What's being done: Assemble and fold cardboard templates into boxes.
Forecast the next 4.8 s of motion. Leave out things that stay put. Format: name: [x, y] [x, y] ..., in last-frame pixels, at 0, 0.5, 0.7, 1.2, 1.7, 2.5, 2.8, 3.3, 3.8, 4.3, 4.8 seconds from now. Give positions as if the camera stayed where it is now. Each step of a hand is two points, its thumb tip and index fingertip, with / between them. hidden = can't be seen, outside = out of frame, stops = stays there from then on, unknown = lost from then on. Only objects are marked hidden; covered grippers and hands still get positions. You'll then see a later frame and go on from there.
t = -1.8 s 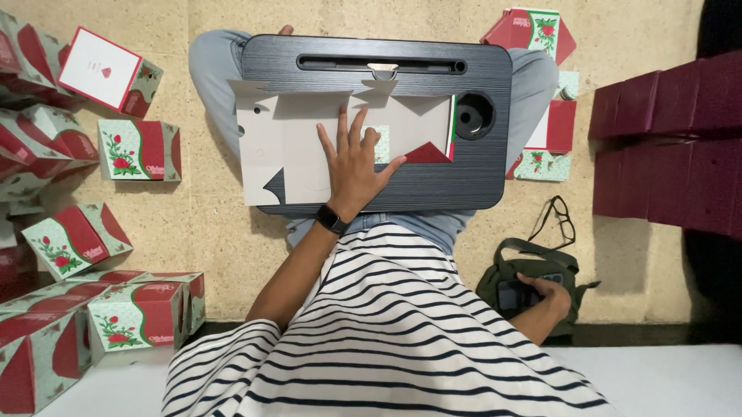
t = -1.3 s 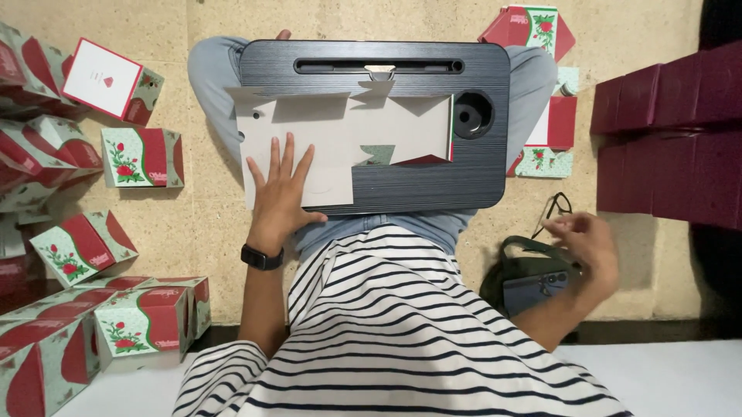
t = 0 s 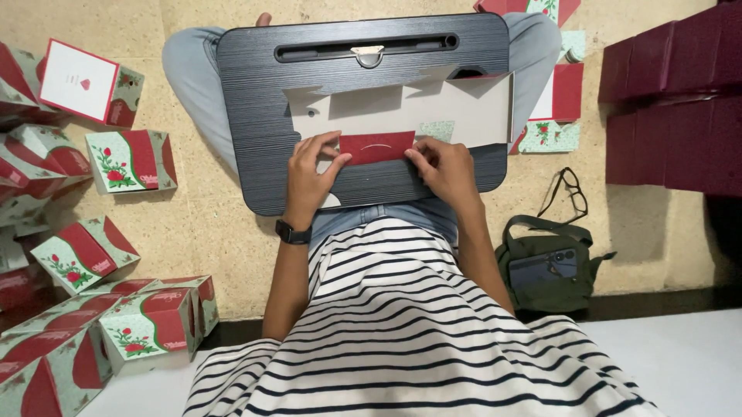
red and green floral cardboard box template: [400, 118] [397, 120] [397, 119] [397, 119] [398, 120] [395, 119] [396, 119] [436, 123] stops
left hand: [352, 157]/[342, 134] [351, 152]/[335, 124] [352, 152]/[337, 126] [370, 148]/[348, 120] [374, 146]/[351, 122] [365, 151]/[335, 111] [297, 183]/[311, 165] [352, 214]/[361, 169] [362, 200]/[360, 170] [361, 151]/[330, 112] [325, 125]/[304, 92]
right hand: [408, 153]/[413, 156] [404, 153]/[414, 150] [405, 154]/[414, 150] [404, 154]/[414, 151] [404, 153]/[414, 151] [403, 155]/[413, 150] [401, 155]/[413, 153] [385, 159]/[396, 169] [385, 132]/[391, 148] [375, 147]/[380, 143] [385, 152]/[386, 155]

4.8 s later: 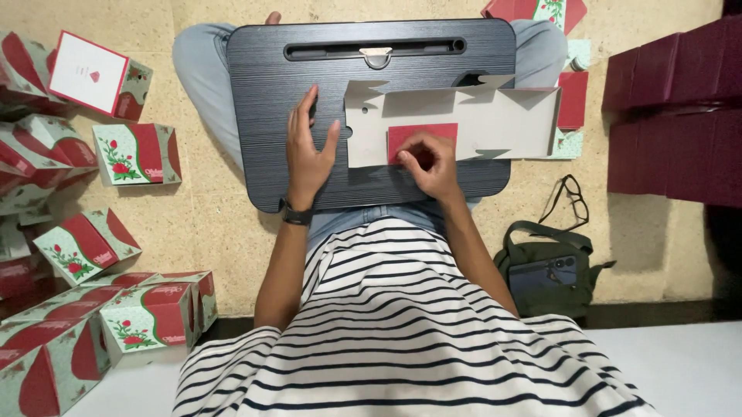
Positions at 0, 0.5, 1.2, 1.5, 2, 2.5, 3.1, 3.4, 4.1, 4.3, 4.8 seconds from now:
red and green floral cardboard box template: [451, 123] [421, 123] [299, 81] [353, 73] [383, 55] [380, 79] [340, 171] [334, 157] [337, 159] [339, 165] [330, 166]
left hand: [337, 122]/[317, 88] [325, 94]/[323, 97] [326, 159]/[309, 161] [375, 179]/[358, 170] [389, 188]/[397, 160] [328, 151]/[319, 131] [329, 160]/[313, 133] [330, 161]/[310, 137] [341, 170]/[332, 139] [344, 177]/[343, 143] [357, 179]/[360, 156]
right hand: [394, 150]/[395, 153] [375, 224]/[409, 227] [373, 193]/[391, 199] [373, 178]/[386, 165] [393, 160]/[402, 156] [410, 174]/[412, 171] [457, 176]/[454, 188] [454, 165]/[451, 172] [447, 159]/[452, 154] [441, 161]/[450, 151] [419, 175]/[426, 164]

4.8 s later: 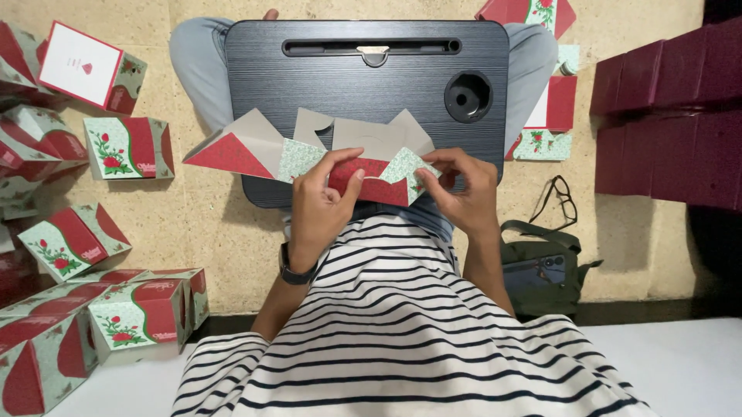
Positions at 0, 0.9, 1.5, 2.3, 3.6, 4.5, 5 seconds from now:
red and green floral cardboard box template: [330, 160] [326, 150] [333, 160] [332, 174] [345, 162] [355, 124] [351, 131]
left hand: [357, 173]/[360, 150] [356, 194]/[350, 144] [362, 200]/[367, 145] [369, 205]/[377, 165] [382, 203]/[381, 177] [331, 158]/[323, 139] [386, 217]/[386, 168]
right hand: [418, 170]/[424, 159] [423, 156]/[425, 149] [424, 156]/[424, 153] [413, 168]/[414, 164] [423, 233]/[463, 113] [457, 218]/[465, 142] [436, 159]/[445, 129]

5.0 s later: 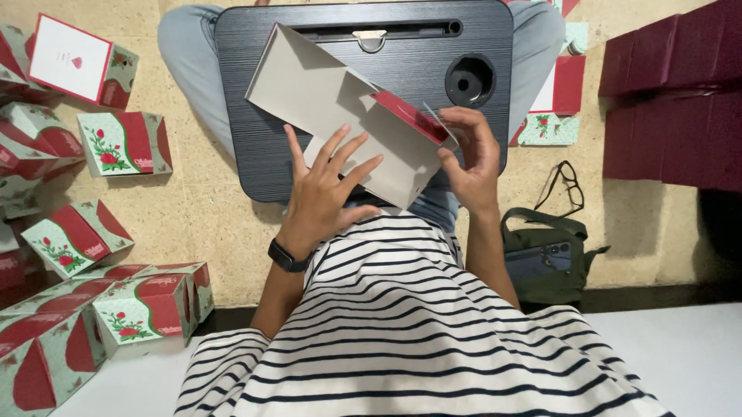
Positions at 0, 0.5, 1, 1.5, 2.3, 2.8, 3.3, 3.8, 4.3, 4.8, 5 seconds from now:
red and green floral cardboard box template: [348, 119] [331, 143] [324, 134] [324, 133] [323, 134] [320, 137] [335, 137] [333, 154] [332, 188] stops
left hand: [386, 207]/[384, 157] [368, 161]/[369, 152] [364, 158]/[361, 147] [364, 161]/[360, 145] [365, 156]/[361, 143] [363, 149]/[357, 137] [368, 219]/[373, 167] [368, 186]/[368, 185] [384, 223]/[384, 220] stops
right hand: [436, 146]/[445, 115] [425, 182]/[403, 166] [411, 186]/[396, 180] [395, 179]/[395, 174] [420, 174]/[405, 130] [406, 177]/[406, 137] [436, 126]/[428, 124] [441, 123]/[431, 155] [401, 166]/[404, 153] [402, 163]/[405, 160] [401, 162]/[401, 159]

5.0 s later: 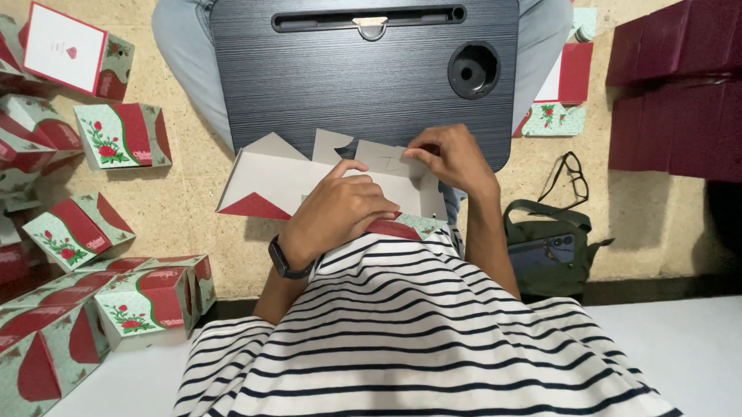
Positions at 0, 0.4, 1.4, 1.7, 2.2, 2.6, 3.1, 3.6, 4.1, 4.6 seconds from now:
red and green floral cardboard box template: [336, 185] [336, 186] [336, 197] [337, 191] [339, 158] [345, 150] [347, 161] [350, 162] [353, 163] [359, 164]
left hand: [393, 213]/[392, 214] [392, 215]/[393, 214] [391, 202]/[392, 201] [388, 185]/[389, 181] [321, 150]/[299, 116] [342, 153]/[327, 124] [369, 162]/[360, 140] [374, 162]/[359, 151] [377, 163]/[364, 152] [378, 155]/[371, 157]
right hand: [406, 154]/[405, 150] [406, 153]/[402, 144] [422, 139]/[409, 139] [405, 197]/[400, 176] [415, 161]/[414, 138] [419, 156]/[423, 133] [396, 170]/[396, 155] [394, 173]/[394, 158] [394, 174]/[392, 159] [399, 174]/[396, 153]

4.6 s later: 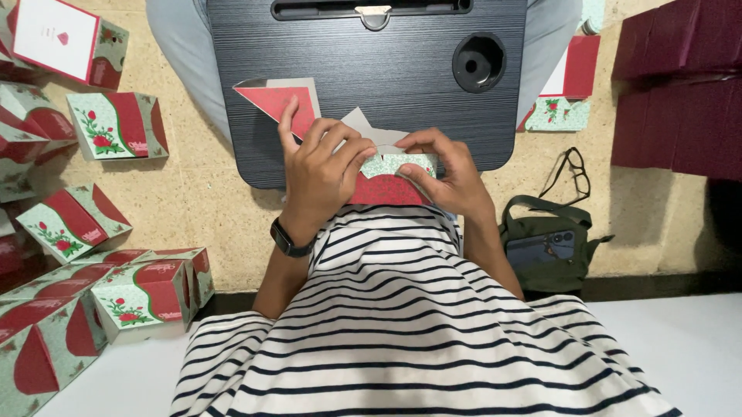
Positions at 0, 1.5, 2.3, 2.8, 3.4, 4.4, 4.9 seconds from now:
red and green floral cardboard box template: [359, 154] [382, 149] [380, 149] [379, 150] [381, 149] [413, 167] [329, 133]
left hand: [379, 145]/[371, 147] [396, 206]/[401, 143] [402, 199]/[389, 147] [398, 196]/[393, 153] [397, 198]/[394, 151] [365, 237]/[360, 156] [276, 163]/[302, 70]
right hand: [400, 165]/[398, 143] [399, 163]/[403, 134] [492, 108]/[466, 98] [469, 110]/[444, 104] [466, 108]/[440, 106] [508, 111]/[474, 109] [431, 171]/[422, 146]

